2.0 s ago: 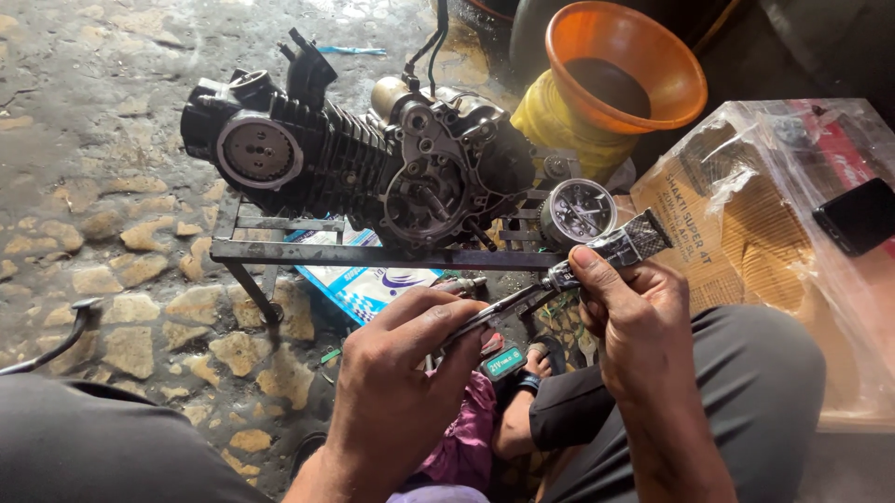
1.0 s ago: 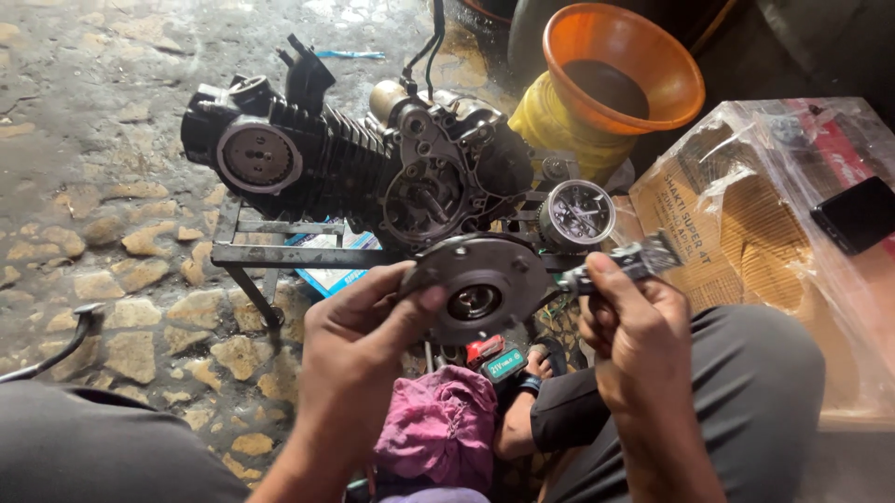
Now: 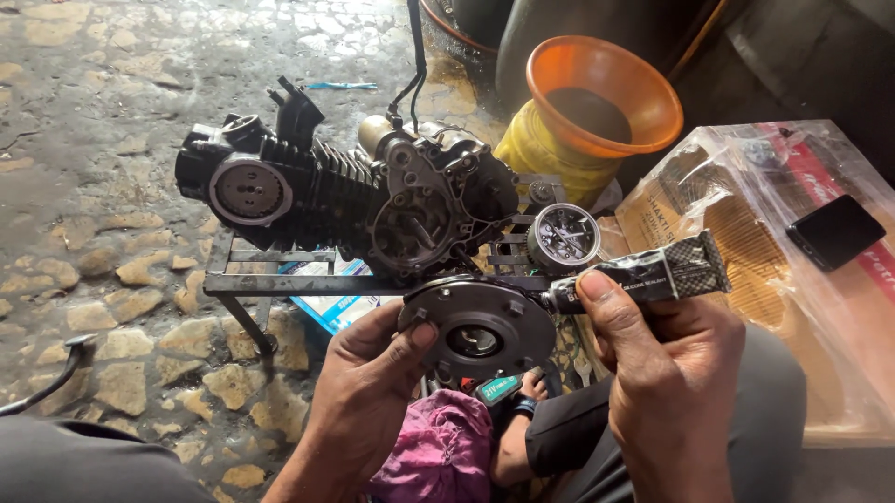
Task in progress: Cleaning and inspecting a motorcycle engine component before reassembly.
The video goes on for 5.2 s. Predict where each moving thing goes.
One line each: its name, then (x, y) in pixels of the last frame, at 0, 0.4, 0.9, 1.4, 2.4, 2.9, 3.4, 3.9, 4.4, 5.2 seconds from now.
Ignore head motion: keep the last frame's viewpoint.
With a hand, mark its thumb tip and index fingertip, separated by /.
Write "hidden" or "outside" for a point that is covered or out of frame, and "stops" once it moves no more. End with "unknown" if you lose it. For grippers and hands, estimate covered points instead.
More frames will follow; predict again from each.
round metal cover plate: (475, 330) (471, 323) (465, 313) (453, 301) (437, 294) (440, 293) (439, 287) (436, 286) (436, 285) (447, 370)
black sealant tube: (643, 274) (650, 276) (652, 280) (638, 288) (587, 262) (593, 263) (594, 283) (584, 305) (561, 335) (593, 331)
left hand: (424, 329)/(437, 301) (414, 324)/(426, 297) (406, 316)/(419, 288) (392, 308)/(406, 280) (385, 306)/(411, 294) (390, 303)/(413, 292) (387, 300)/(413, 288) (386, 301)/(408, 286) (388, 300)/(407, 287) (456, 378)/(448, 303)
right hand: (593, 279)/(592, 324) (597, 283)/(597, 314) (602, 285)/(601, 313) (598, 291)/(592, 315) (552, 271)/(540, 285) (553, 272)/(544, 291) (548, 290)/(550, 304) (538, 310)/(548, 299) (509, 332)/(535, 330) (562, 342)/(555, 351)

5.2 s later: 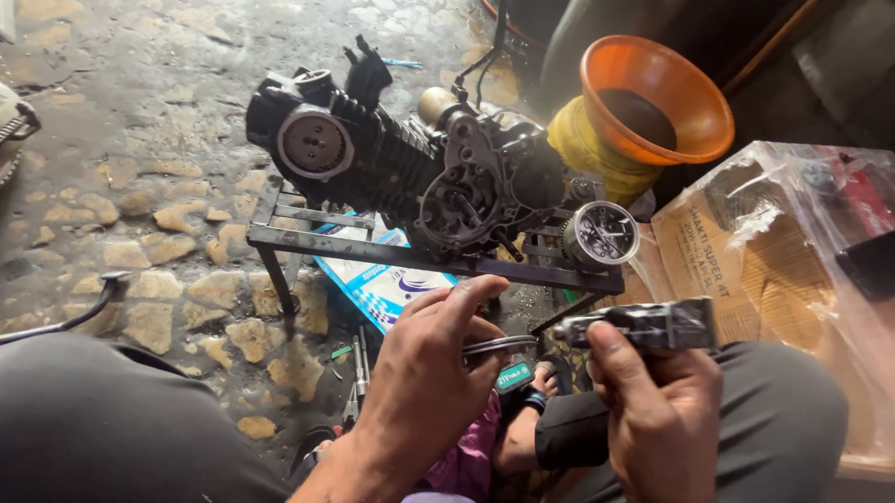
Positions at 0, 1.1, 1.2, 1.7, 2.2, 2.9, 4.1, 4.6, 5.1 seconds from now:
round metal cover plate: (489, 347) (483, 353) (484, 353) (485, 348) (493, 340) (482, 351) (473, 346) (469, 343) (465, 354)
black sealant tube: (639, 326) (613, 321) (615, 319) (624, 315) (632, 303) (601, 316) (691, 342) (639, 325) (636, 334)
left hand: (497, 355)/(499, 280) (504, 356)/(506, 250) (503, 356)/(507, 251) (512, 354)/(510, 258) (517, 345)/(510, 262) (505, 354)/(507, 252) (480, 358)/(463, 292) (465, 357)/(456, 283) (459, 360)/(460, 301)
right hand: (606, 332)/(596, 341) (573, 327)/(568, 339) (576, 326)/(570, 338) (588, 322)/(583, 339) (596, 311)/(599, 340) (560, 325)/(555, 344) (647, 343)/(644, 351) (599, 330)/(596, 349) (596, 339)/(590, 359)

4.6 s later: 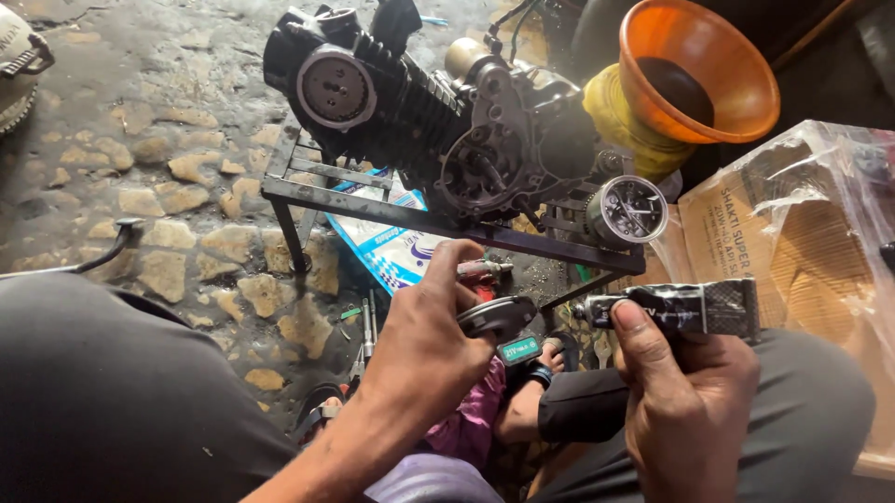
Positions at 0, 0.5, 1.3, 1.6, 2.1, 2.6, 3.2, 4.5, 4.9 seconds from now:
round metal cover plate: (489, 317) (485, 328) (502, 340) (504, 339) (507, 334) (519, 328) (502, 298) (481, 319) (452, 300)
black sealant tube: (674, 309) (668, 318) (589, 314) (594, 314) (622, 304) (642, 301) (614, 320) (497, 368) (481, 327)
left hand: (485, 331)/(480, 255) (477, 334)/(482, 274) (496, 349)/(525, 277) (491, 348)/(524, 280) (505, 344)/(519, 284) (520, 336)/(518, 286) (508, 310)/(490, 262) (492, 330)/(444, 230) (469, 297)/(412, 232)
right hand: (630, 312)/(624, 331) (624, 321)/(616, 341) (548, 325)/(549, 346) (554, 323)/(557, 347) (588, 312)/(583, 325) (605, 305)/(599, 315) (577, 326)/(571, 343) (503, 350)/(505, 373) (538, 383)/(521, 370)

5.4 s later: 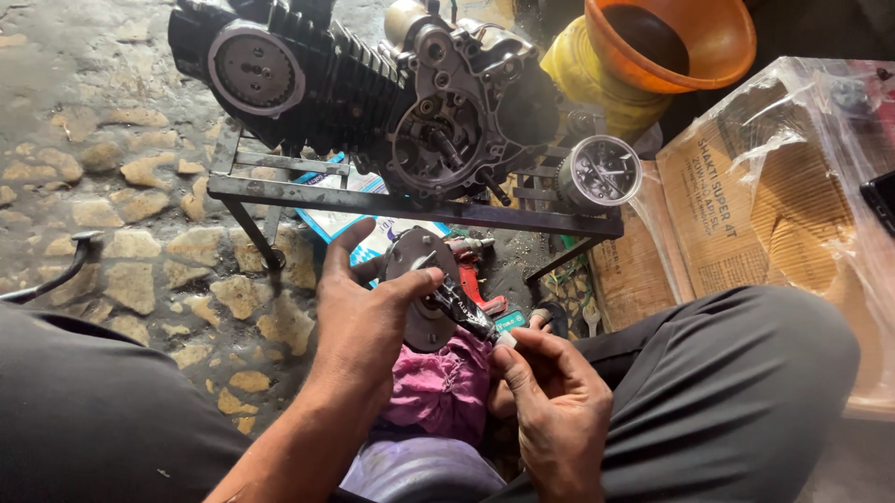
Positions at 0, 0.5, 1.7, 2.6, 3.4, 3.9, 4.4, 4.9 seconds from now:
round metal cover plate: (421, 289) (429, 289) (445, 294) (439, 307) (522, 314) (509, 316) (505, 328) (517, 325)
black sealant tube: (459, 303) (460, 303) (471, 316) hidden hidden hidden hidden hidden
left hand: (436, 277)/(371, 220) (438, 280)/(380, 224) (457, 288)/(398, 217) (450, 328)/(425, 216) (525, 339)/(523, 222) (519, 336)/(533, 224) (515, 342)/(538, 207) (504, 347)/(521, 206)
right hand: (502, 354)/(509, 334) (505, 347)/(507, 336) (528, 345)/(503, 375) (874, 288)/(855, 294) (529, 422)/(605, 295) (491, 424)/(567, 295) (488, 417)/(537, 303) (459, 425)/(497, 330)

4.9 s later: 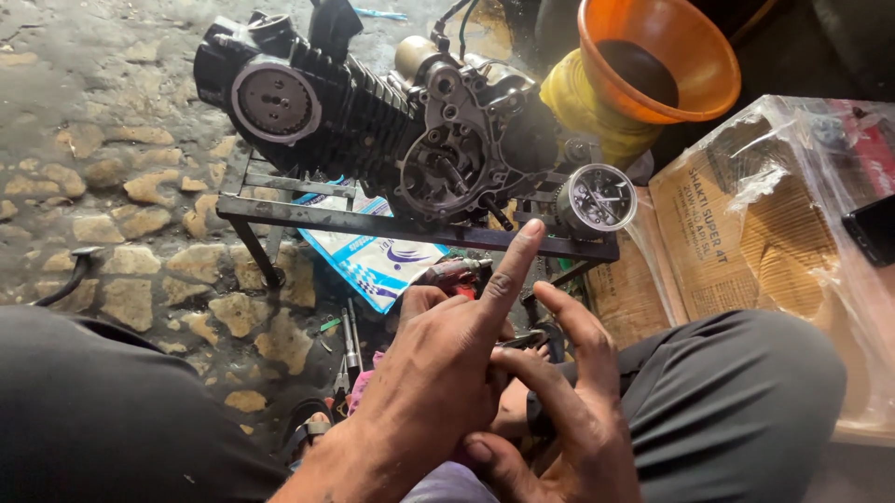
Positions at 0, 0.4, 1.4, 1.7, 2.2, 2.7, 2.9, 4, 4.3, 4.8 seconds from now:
round metal cover plate: (517, 342) (502, 346) (500, 331) (507, 327) (514, 322) (527, 312) (534, 308) (525, 313) (519, 315) (495, 306)
left hand: (504, 364)/(523, 231) (500, 363)/(515, 224) (503, 348)/(499, 235) (505, 344)/(505, 239) (514, 342)/(514, 243) (516, 335)/(515, 251) (513, 337)/(506, 250) (528, 334)/(521, 256) (529, 333)/(520, 252) (481, 303)/(453, 246)
right hand: (464, 438)/(499, 347) (530, 421)/(537, 333) (544, 400)/(564, 308) (556, 396)/(582, 306) (554, 421)/(574, 307) (577, 372)/(601, 281) (653, 380)/(613, 284) (547, 429)/(565, 294) (529, 415)/(572, 295) (592, 379)/(590, 299)

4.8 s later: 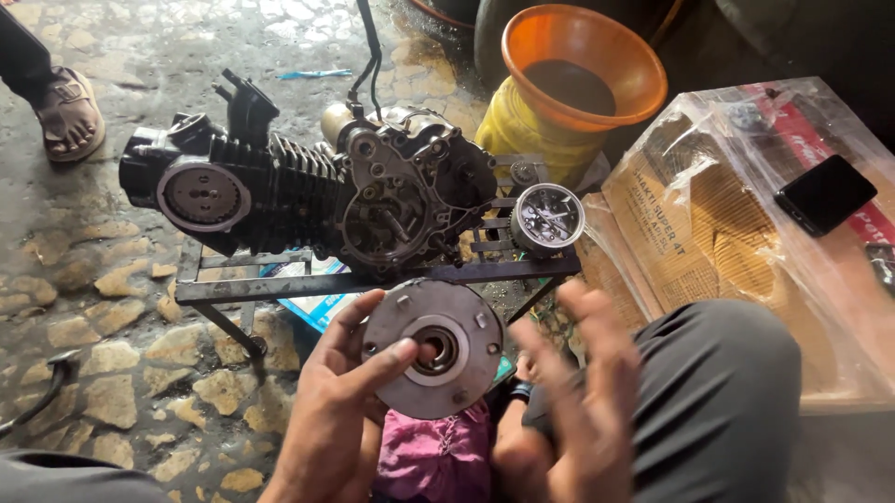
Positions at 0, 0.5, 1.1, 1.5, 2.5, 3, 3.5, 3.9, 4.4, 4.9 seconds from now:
round metal cover plate: (432, 348) (438, 348) (420, 316) (419, 325) (396, 309) (411, 360) (447, 396) (470, 386) (431, 383) (434, 374)
left hand: (412, 350)/(387, 295) (428, 359)/(398, 291) (381, 326)/(373, 281) (376, 327)/(385, 284) (359, 324)/(336, 285) (409, 381)/(383, 288) (441, 426)/(425, 284) (454, 420)/(394, 274) (444, 395)/(395, 290) (440, 388)/(403, 285)
right hand: (500, 418)/(507, 332) (436, 373)/(479, 282) (554, 374)/(531, 299) (484, 422)/(495, 293) (445, 437)/(481, 336) (473, 441)/(501, 361) (475, 409)/(449, 290) (505, 394)/(568, 257) (506, 487)/(554, 338) (480, 490)/(529, 354)

